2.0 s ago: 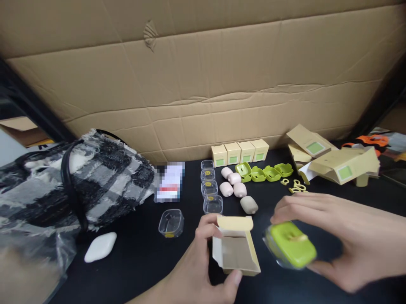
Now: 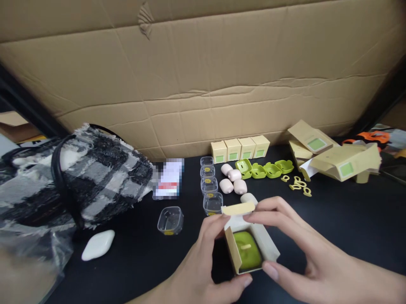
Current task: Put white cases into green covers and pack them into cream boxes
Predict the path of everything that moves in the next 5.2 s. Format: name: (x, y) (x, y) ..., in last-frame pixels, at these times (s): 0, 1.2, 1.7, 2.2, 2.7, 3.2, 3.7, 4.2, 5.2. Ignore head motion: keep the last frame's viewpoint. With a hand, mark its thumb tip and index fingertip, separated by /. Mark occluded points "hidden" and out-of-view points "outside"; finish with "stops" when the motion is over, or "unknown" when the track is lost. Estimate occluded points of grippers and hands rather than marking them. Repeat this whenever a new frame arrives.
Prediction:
cream box with green label: (247, 243) (246, 248) (246, 248) (254, 257) (256, 252) (200, 149) (199, 152) (204, 156) (206, 154)
left hand: (243, 282)/(233, 220) (248, 285)/(242, 252) (241, 281)/(247, 269) (237, 276)/(240, 259) outside/(227, 240) (225, 263)/(233, 246) (228, 266)/(231, 238) (226, 265)/(234, 242) unknown
right hand: (267, 257)/(247, 225) (275, 263)/(275, 271) (275, 263)/(274, 277) (296, 255)/(252, 253) (274, 285)/(263, 249) (206, 157)/(206, 141) (197, 150)/(195, 143) (202, 154)/(199, 147) (274, 173)/(271, 173)

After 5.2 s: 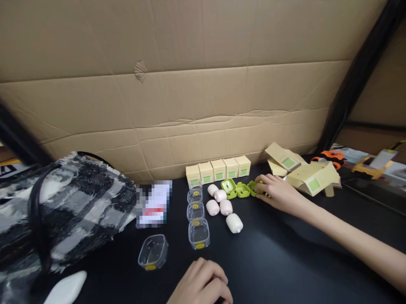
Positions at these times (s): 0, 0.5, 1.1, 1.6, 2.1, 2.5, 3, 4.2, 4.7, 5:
green cover: (256, 188) (248, 287) (227, 274) (221, 259) (222, 262) (226, 287) (227, 267) (231, 279) (231, 285) (234, 292)
yellow loop tab: (267, 198) (267, 198) (255, 223) (235, 265) (231, 264) (230, 280) (228, 265) hidden hidden (236, 288)
right hand: (257, 192)/(255, 192) (270, 301)/outside (261, 193)/(270, 197) (252, 271)/(235, 273) (251, 279)/(232, 275) outside/(233, 298) (259, 291)/(233, 288) outside outside outside/(230, 260)

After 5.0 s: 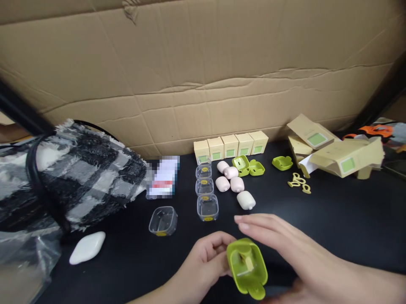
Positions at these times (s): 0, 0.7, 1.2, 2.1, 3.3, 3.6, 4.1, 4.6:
green cover: (247, 268) (262, 258) (243, 242) (236, 240) (233, 257) (238, 263) (238, 266) (240, 268)
yellow loop tab: (247, 262) (257, 249) (239, 237) (234, 239) hidden hidden hidden hidden
white rounded case: (246, 200) (246, 200) (246, 200) (255, 204) (250, 272) (254, 273) (256, 277) (256, 278)
left hand: (246, 246)/(243, 251) (238, 239)/(243, 233) (237, 249)/(246, 230) (228, 234)/(242, 231) (240, 253)/(254, 250) (244, 260)/(253, 254) (247, 260)/(249, 256) (246, 270)/(251, 260)
right hand: (262, 284)/(244, 237) (257, 271)/(259, 238) (250, 260)/(239, 218) (259, 212)/(250, 198) (250, 295)/(228, 255) (246, 288)/(231, 261) (248, 280)/(235, 269) (249, 281)/(241, 273)

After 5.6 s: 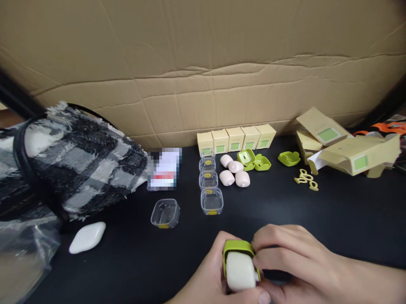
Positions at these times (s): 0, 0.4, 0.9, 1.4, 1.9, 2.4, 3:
green cover: (240, 250) (245, 254) (245, 250) (243, 248) (253, 260) (275, 214) (247, 232)
yellow loop tab: hidden hidden hidden hidden hidden (293, 212) (253, 225)
white rounded case: (241, 271) (247, 278) (247, 270) (244, 267) (249, 272) (257, 213) hidden
clear plastic cup with yellow sticker: (212, 201) (212, 201) (212, 201) (212, 201) (212, 201) (215, 208) (232, 240)
left hand: (273, 301)/(248, 260) outside/(251, 265) (278, 300)/(251, 265) (277, 295)/(253, 262) outside/(252, 238) (214, 219)/(218, 223) (244, 255)/(231, 223)
right hand: (258, 271)/(255, 268) (259, 289)/(260, 287) (261, 284)/(263, 283) (265, 276)/(261, 275) (261, 295)/(250, 251) (272, 228)/(263, 194) (254, 249)/(246, 225)

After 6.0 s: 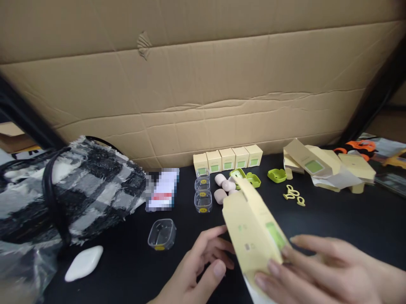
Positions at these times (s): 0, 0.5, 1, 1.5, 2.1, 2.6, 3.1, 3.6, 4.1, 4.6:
cream box with green label: (255, 232) (229, 241) (221, 237) (228, 233) (222, 230) (223, 231) (224, 234) (227, 236) (242, 268) (234, 270)
left hand: (221, 263)/(227, 229) (221, 249)/(222, 232) (210, 246)/(192, 209) (232, 280)/(216, 220) (221, 264)/(211, 224) (225, 265)/(213, 230) (233, 293)/(215, 233) (231, 292)/(207, 226) outside/(230, 246) outside/(217, 257)
right hand: (281, 279)/(263, 288) outside (270, 287)/(246, 291) (266, 299)/(249, 286) (257, 276)/(245, 282) (259, 269)/(241, 269) (261, 270)/(245, 266) (265, 282)/(247, 289) (253, 218)/(247, 212) (248, 220)/(247, 218)

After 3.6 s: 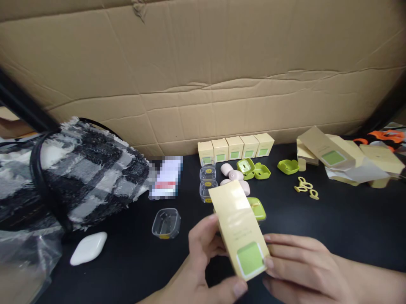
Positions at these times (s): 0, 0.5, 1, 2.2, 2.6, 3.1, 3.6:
green cover: (256, 209) (251, 209) (252, 210) (269, 243) (264, 256) (263, 263) hidden
yellow loop tab: (256, 204) (255, 204) (257, 207) (287, 247) (271, 252) (263, 258) hidden
clear plastic cup with yellow sticker: hidden (248, 220) (249, 222) (256, 254) (247, 253) hidden hidden
cream box with green label: (241, 233) (258, 268) (247, 267) (269, 263) (263, 268) (266, 270) (264, 264)
left hand: (242, 289)/(216, 219) outside/(240, 240) outside/(225, 250) (252, 292)/(234, 246) (254, 294)/(242, 248) (252, 295)/(250, 250) (250, 294)/(254, 253)
right hand: (276, 277)/(258, 284) (265, 211)/(258, 204) (258, 213)/(258, 211) (289, 246)/(284, 248) (275, 252)/(277, 260) (281, 273)/(259, 255) (309, 295)/(262, 253)

